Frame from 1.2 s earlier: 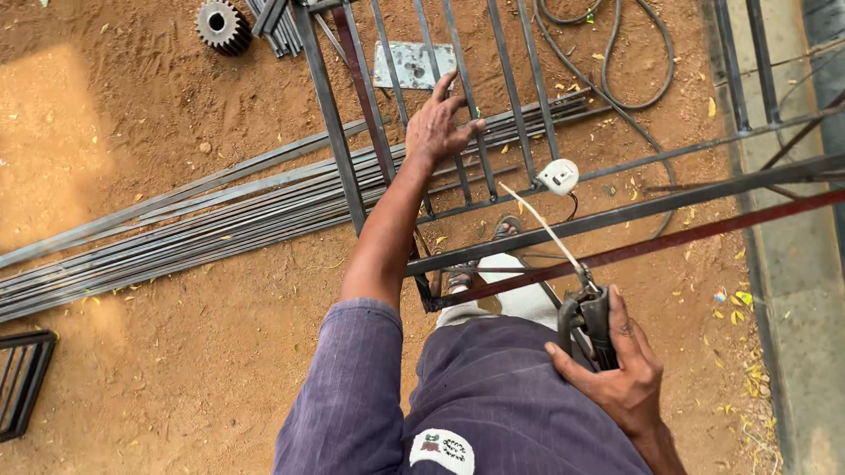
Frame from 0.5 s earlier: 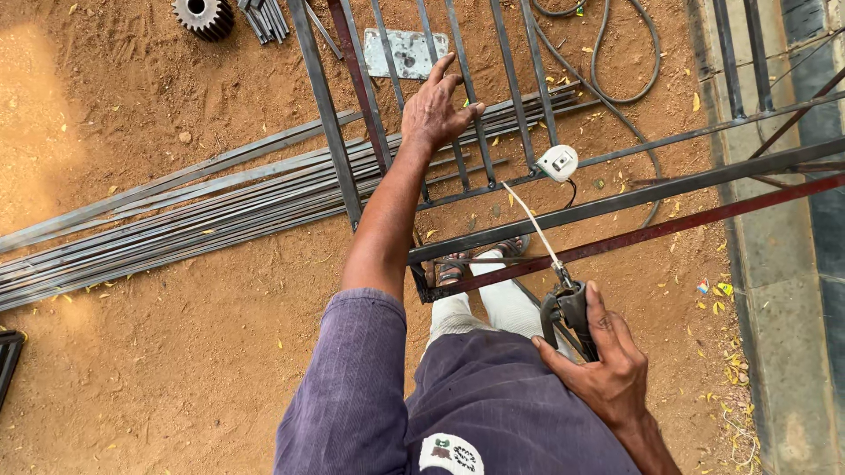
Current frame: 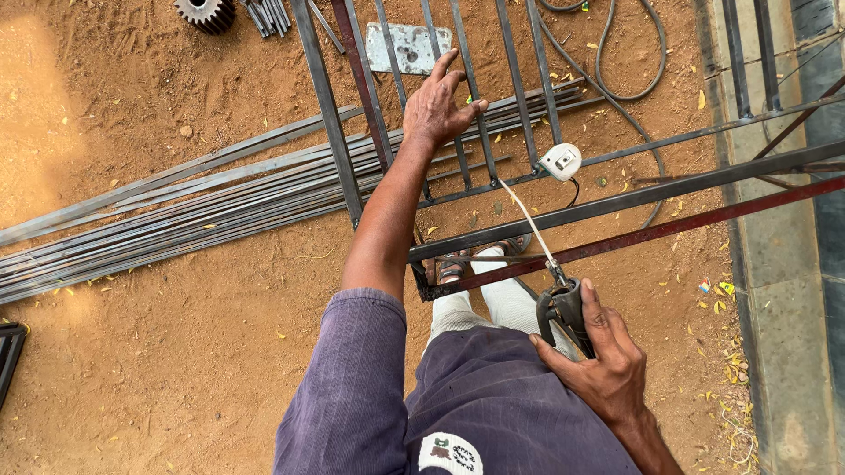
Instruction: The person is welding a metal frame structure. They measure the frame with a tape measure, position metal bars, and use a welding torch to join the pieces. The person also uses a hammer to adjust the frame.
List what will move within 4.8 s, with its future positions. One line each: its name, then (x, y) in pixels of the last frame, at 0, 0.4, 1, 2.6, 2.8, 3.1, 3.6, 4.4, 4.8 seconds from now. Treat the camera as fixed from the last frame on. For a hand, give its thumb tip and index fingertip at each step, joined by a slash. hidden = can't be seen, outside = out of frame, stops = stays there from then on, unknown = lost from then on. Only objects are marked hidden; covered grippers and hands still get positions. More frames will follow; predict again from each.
black welding electrode holder with rod: (566, 313) (567, 308) (569, 307) hidden outside outside outside outside (831, 196)
left hand: (483, 107)/(461, 76) (485, 106)/(464, 75) (490, 107)/(465, 73) (481, 102)/(449, 60) (444, 103)/(420, 73) (395, 117)/(369, 106) (392, 135)/(374, 127) (398, 137)/(388, 122) (398, 140)/(385, 123)
right hand: (536, 345)/(586, 281) (537, 343)/(588, 278) (534, 342)/(586, 278) (761, 251)/(835, 265) (842, 254)/outside (792, 211)/outside (802, 182)/outside (767, 185)/(773, 207) (756, 180)/(775, 202)

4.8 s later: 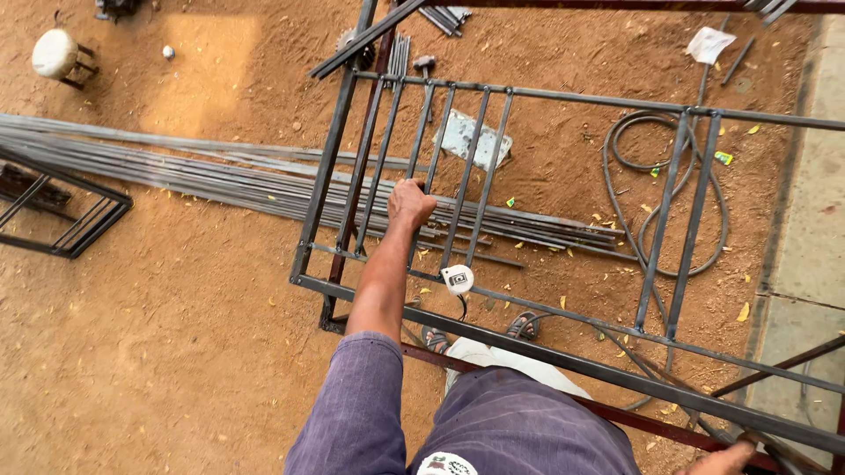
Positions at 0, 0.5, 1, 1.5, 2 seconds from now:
black welding electrode holder with rod: (772, 457) outside stops
left hand: (424, 199)/(423, 183) (441, 191)/(428, 184) (464, 202)/(450, 189) (469, 346)/(472, 334) (464, 343)/(467, 330)
right hand: (750, 420)/(767, 457) (748, 432)/outside (686, 408)/(739, 462) (634, 384)/(682, 400) (662, 316)/(686, 308)

